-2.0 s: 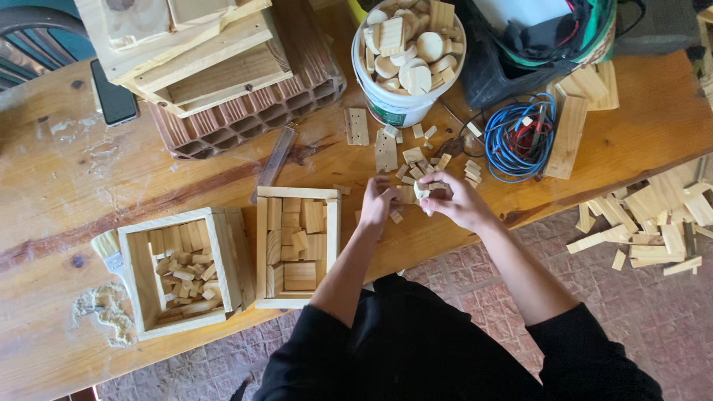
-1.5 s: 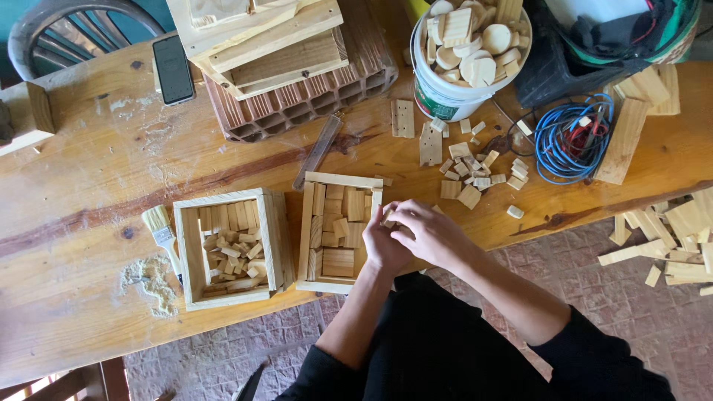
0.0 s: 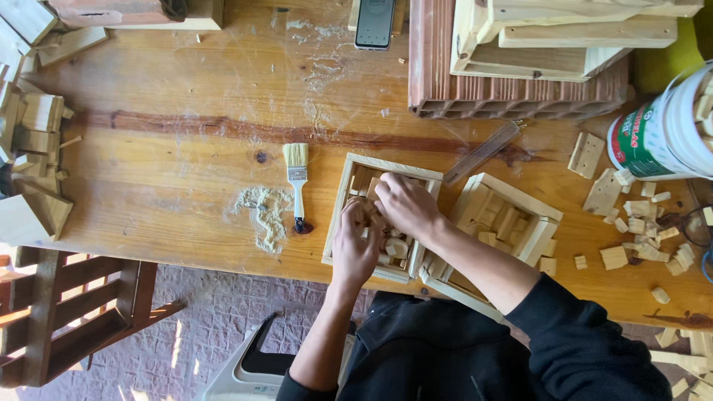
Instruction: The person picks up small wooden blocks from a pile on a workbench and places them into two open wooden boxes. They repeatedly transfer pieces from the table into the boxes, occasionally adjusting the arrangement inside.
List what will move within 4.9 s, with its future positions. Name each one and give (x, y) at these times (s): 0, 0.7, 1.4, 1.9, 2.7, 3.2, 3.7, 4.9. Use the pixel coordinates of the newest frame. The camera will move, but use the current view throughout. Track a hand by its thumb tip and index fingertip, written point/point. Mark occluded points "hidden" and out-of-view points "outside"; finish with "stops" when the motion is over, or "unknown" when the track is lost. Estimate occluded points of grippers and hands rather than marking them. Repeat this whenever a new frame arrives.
small rounded wooden block: (661, 295) (661, 295) (661, 295) (660, 294) (630, 268) hidden hidden hidden
handful of small wooden blocks: hidden hidden hidden hidden (624, 259) (605, 266) (623, 262) (619, 262)
left hand: (375, 228)/(362, 206) (368, 238)/(369, 230) (560, 261)/(556, 257) (644, 262)/(646, 245) (621, 238)/(636, 253) (613, 249)/(617, 260) (626, 244)/(631, 259) (642, 250)/(630, 248)
right hand: (381, 202)/(385, 193) (378, 207)/(379, 195) (576, 269)/(573, 268) (674, 302)/(677, 295) (678, 286)/(676, 268) (657, 260)/(659, 253) (670, 272)/(691, 257) (660, 270)/(683, 264)

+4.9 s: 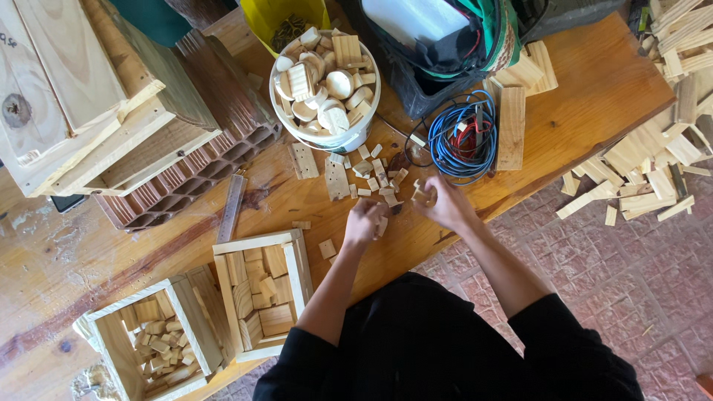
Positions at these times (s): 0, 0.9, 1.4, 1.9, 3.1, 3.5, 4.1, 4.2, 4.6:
long narrow wooden strip: (380, 173) (380, 173) (378, 177) (387, 182) (392, 189) stops
handful of small wooden blocks: (380, 225) (360, 234) (363, 235) (366, 233) (359, 260) (324, 302) (170, 365) (163, 358) hidden
small pale wooden block: hidden hidden hidden hidden (370, 228) (313, 257) (182, 314) (166, 330) (168, 316)
left hand: (384, 206)/(383, 207) (346, 222)/(360, 217) (349, 222)/(365, 217) (353, 220)/(368, 215) (345, 246)/(359, 238) (308, 290)/(324, 281) (157, 358)/(172, 349) (154, 351)/(165, 343) (88, 360)/(103, 340)
right hand: (416, 206)/(426, 191) (380, 200)/(386, 186) (386, 196)/(397, 178) (400, 193)/(404, 181) (377, 225)/(374, 222) (317, 253)/(316, 251) (184, 314)/(185, 304) (165, 331)/(167, 320) (162, 324)/(165, 310)

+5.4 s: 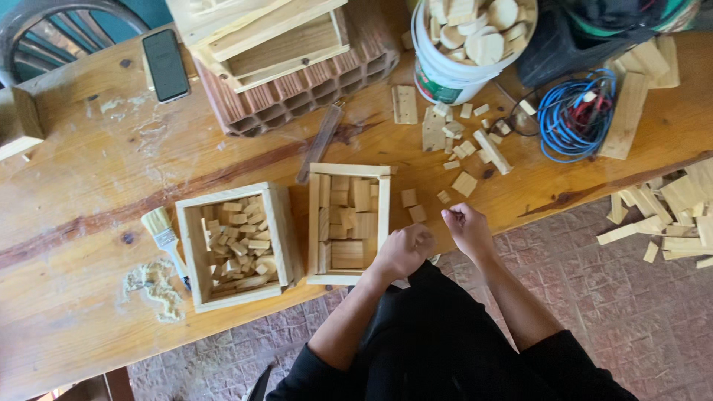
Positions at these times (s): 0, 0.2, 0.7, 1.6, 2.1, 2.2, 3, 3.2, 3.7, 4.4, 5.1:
handful of small wooden blocks: hidden hidden hidden hidden hidden hidden hidden hidden (458, 151) (299, 226) hidden
left hand: (435, 239)/(431, 236) (450, 230)/(446, 229) (467, 160)/(465, 149) (460, 140)/(446, 130) (453, 129)/(437, 133) (443, 126)/(429, 121) (452, 129)/(443, 126) (449, 133)/(445, 123) (455, 140)/(457, 143) (289, 215)/(295, 215) (412, 160)/(410, 155)
right hand: (442, 213)/(449, 213) (471, 206)/(477, 204) (490, 169)/(496, 160) (486, 145)/(489, 140) (484, 137)/(487, 131) (477, 123)/(481, 122) (463, 125)/(474, 112) (464, 128)/(473, 115) (460, 156)/(465, 140) (384, 211)/(376, 194) (507, 162)/(507, 155)

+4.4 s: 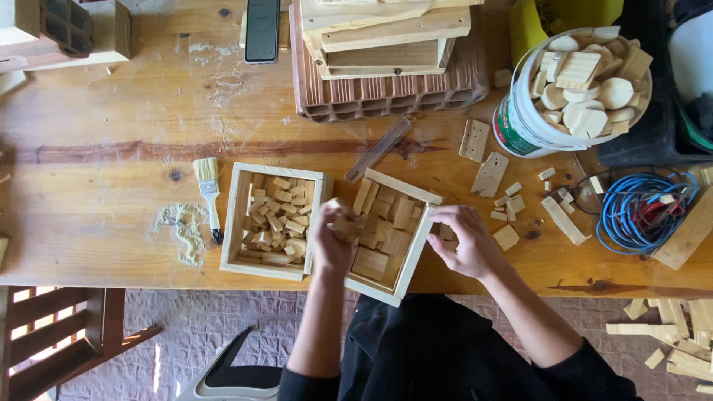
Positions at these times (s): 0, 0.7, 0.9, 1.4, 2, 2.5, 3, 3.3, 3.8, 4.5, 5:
handful of small wooden blocks: hidden hidden hidden hidden hidden (478, 224) (471, 239) (490, 240) (468, 247) (456, 260) (447, 259)
left hand: (337, 209)/(342, 210) (474, 200)/(472, 194) (534, 207)/(524, 198) (530, 191)/(532, 189) (520, 199)/(519, 184) (480, 218)/(478, 210) (459, 223)/(468, 229) (481, 214)/(490, 223) (472, 229)/(476, 239) (461, 245)/(461, 252) (455, 242)/(459, 252)
right hand: (428, 238)/(427, 220) (559, 229)/(561, 223) (567, 209)/(566, 192) (556, 203)/(554, 196) (561, 207)/(561, 199) (552, 218)/(550, 208) (520, 224)/(519, 210) (495, 254)/(486, 235) (502, 225)/(487, 214) (488, 217)/(473, 205) (484, 221)/(473, 209)

